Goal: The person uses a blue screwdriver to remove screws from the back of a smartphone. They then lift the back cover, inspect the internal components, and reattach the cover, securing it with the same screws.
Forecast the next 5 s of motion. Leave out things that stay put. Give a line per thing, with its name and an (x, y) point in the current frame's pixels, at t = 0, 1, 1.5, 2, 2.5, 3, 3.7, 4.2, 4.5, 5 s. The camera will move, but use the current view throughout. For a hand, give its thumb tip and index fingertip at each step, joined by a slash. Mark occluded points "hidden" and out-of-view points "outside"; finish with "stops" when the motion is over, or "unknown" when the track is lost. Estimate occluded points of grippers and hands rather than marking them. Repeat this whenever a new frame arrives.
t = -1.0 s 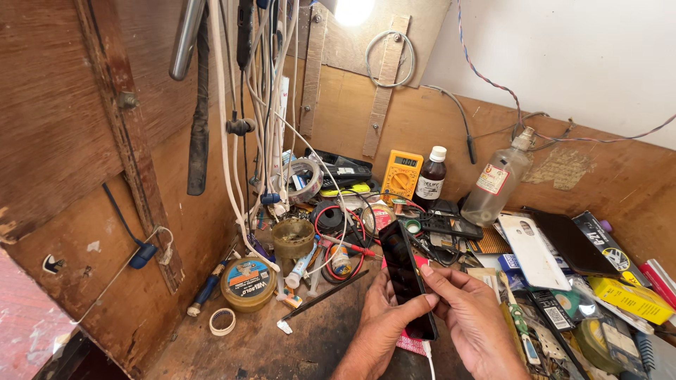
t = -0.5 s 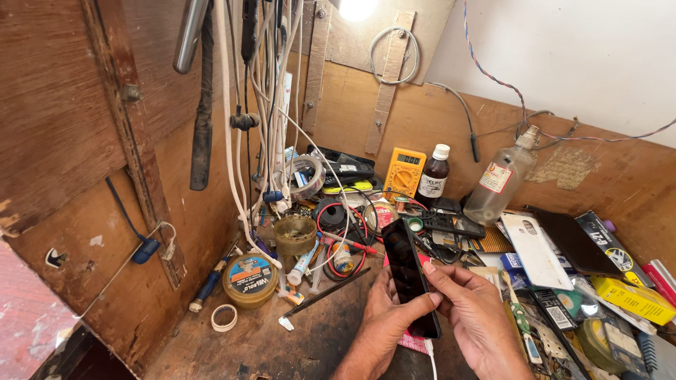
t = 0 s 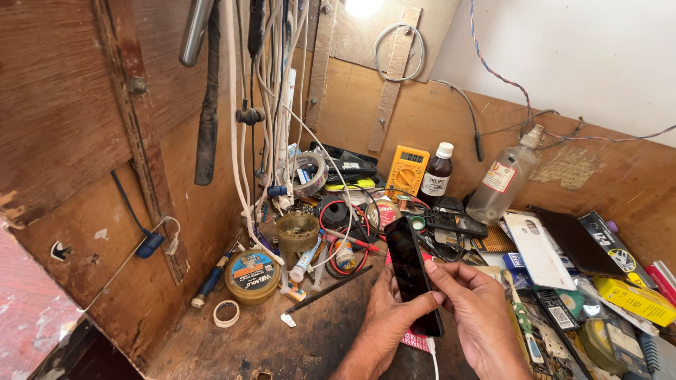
left hand: (438, 294)/(418, 263) (428, 292)/(422, 262) (417, 289)/(425, 266) (426, 295)/(435, 275) (426, 294)/(434, 274) (427, 294)/(440, 281) (421, 289)/(434, 282) (409, 279)/(426, 273) (417, 283)/(428, 276) (431, 289)/(435, 276)
right hand: (436, 268)/(433, 273) (434, 271)/(427, 267) (424, 269)/(419, 265) (423, 251)/(426, 263) (434, 249)/(428, 260) (424, 248)/(427, 267) (423, 247)/(425, 267) (439, 271)/(443, 250) (431, 271)/(434, 249) (444, 281)/(439, 258)

